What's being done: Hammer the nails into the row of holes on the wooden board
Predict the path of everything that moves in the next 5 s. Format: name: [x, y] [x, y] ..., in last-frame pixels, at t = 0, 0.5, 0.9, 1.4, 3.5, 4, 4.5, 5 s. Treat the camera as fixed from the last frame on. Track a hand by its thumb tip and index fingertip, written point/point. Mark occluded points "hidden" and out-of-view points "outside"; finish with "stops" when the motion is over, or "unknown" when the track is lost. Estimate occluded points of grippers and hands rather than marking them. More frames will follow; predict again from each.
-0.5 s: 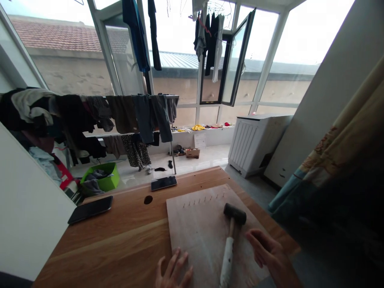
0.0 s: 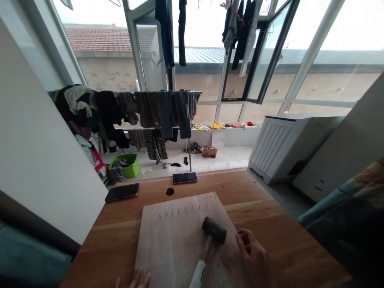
black rubber mallet: [212, 238] [212, 238] [212, 238] [212, 238] [212, 238] [212, 238] [212, 238] [229, 222]
pale wooden board: [183, 244] [182, 236] [182, 236] [182, 236] [133, 250] [169, 238] [189, 225] [189, 225]
right hand: [235, 234]/[234, 234] [218, 202]/[217, 200] [206, 182]/[201, 187] [193, 195]/[192, 194] [192, 250]/[185, 234] [223, 241]/[220, 233] [196, 251]/[194, 244] [227, 250]/[227, 251]

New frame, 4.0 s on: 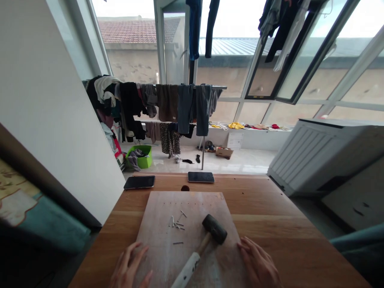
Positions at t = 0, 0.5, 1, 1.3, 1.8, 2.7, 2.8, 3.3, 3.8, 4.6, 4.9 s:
black rubber mallet: [211, 235] [211, 235] [250, 236] [248, 232] [246, 232] [245, 231] [245, 232] [243, 230] [242, 228] [238, 203] [238, 206]
pale wooden board: [186, 238] [213, 227] stops
metal nail: hidden hidden hidden hidden [232, 214] [227, 199] [226, 201] stops
left hand: [148, 270]/[150, 248] [206, 230]/[206, 212] [231, 232]/[236, 220] [226, 222]/[231, 219] [223, 218]/[224, 222] [229, 201]/[229, 201] [228, 203]/[228, 203] stops
right hand: [243, 253]/[238, 243] [212, 257]/[209, 249] [248, 265]/[248, 266] [254, 265]/[255, 245] [253, 264]/[252, 241] [250, 263]/[251, 241] [251, 263]/[251, 241] [252, 261]/[249, 245] [252, 256]/[246, 239] [242, 221]/[237, 211] [242, 225]/[236, 215]

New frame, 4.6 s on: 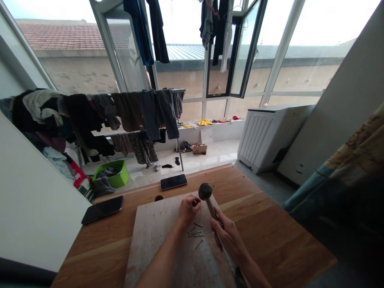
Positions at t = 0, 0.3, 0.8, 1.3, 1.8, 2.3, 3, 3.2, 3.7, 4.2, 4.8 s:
black rubber mallet: [208, 199] [210, 202] [213, 213] [213, 214] [212, 212] [212, 213] [212, 204] [209, 201] [203, 200] [204, 206] [211, 217]
left hand: [200, 203]/[201, 203] [199, 203]/[202, 203] [199, 207]/[199, 202] [202, 227]/[203, 226] [190, 206]/[191, 201] [193, 201]/[195, 199] [192, 202]/[194, 202] [192, 203]/[194, 202] [192, 205]/[194, 197] [192, 207]/[192, 197] [189, 221]/[192, 222]
right hand: [211, 218]/[208, 208] [212, 221]/[208, 212] [217, 233]/[215, 222] [217, 233]/[215, 222] [217, 234]/[216, 223] [216, 241]/[215, 230] [214, 225]/[213, 215] [211, 219]/[209, 211] [206, 219]/[202, 211] [208, 226]/[206, 216] [217, 241]/[215, 230]

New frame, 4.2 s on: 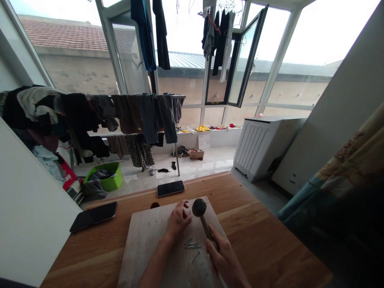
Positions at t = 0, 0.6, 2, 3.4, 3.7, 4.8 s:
black rubber mallet: [202, 215] [209, 228] [193, 211] [206, 226] [205, 225] [184, 213]
metal nail: hidden [188, 231] [181, 213] [176, 216] stops
left hand: [189, 216]/[189, 205] [186, 231]/[189, 233] [182, 215]/[184, 216] [172, 226]/[178, 222] [171, 219]/[175, 222] [175, 217]/[177, 213]
right hand: [206, 238]/[203, 226] [214, 254]/[212, 242] [195, 233]/[193, 221] [212, 250]/[210, 237] [211, 249]/[209, 237] [188, 236]/[186, 222]

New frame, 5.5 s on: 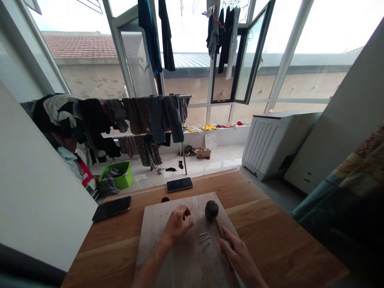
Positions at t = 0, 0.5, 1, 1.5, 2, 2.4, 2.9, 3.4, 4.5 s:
black rubber mallet: [214, 217] [216, 220] [216, 219] [198, 212] [188, 213] [216, 222] [215, 222] [215, 222] [176, 213]
metal nail: hidden [197, 229] [176, 209] [176, 209] [176, 210] [172, 213] [172, 213] hidden hidden
metal nail: hidden hidden [206, 238] [206, 238] [207, 238] [207, 238] [187, 220] [171, 209] [170, 213]
left hand: [192, 220]/[191, 216] [194, 233]/[197, 233] [178, 209]/[179, 208] [178, 211]/[180, 205] [178, 212]/[178, 203] [204, 244]/[208, 237] [185, 227]/[189, 227] [171, 213]/[174, 213] [171, 215]/[173, 215]
right hand: [219, 238]/[215, 227] [223, 242]/[219, 229] [222, 242]/[219, 229] [203, 234]/[200, 221] [194, 234]/[191, 221] [224, 245]/[220, 231] [223, 245]/[220, 231] [224, 245]/[220, 231] [182, 233]/[178, 220]

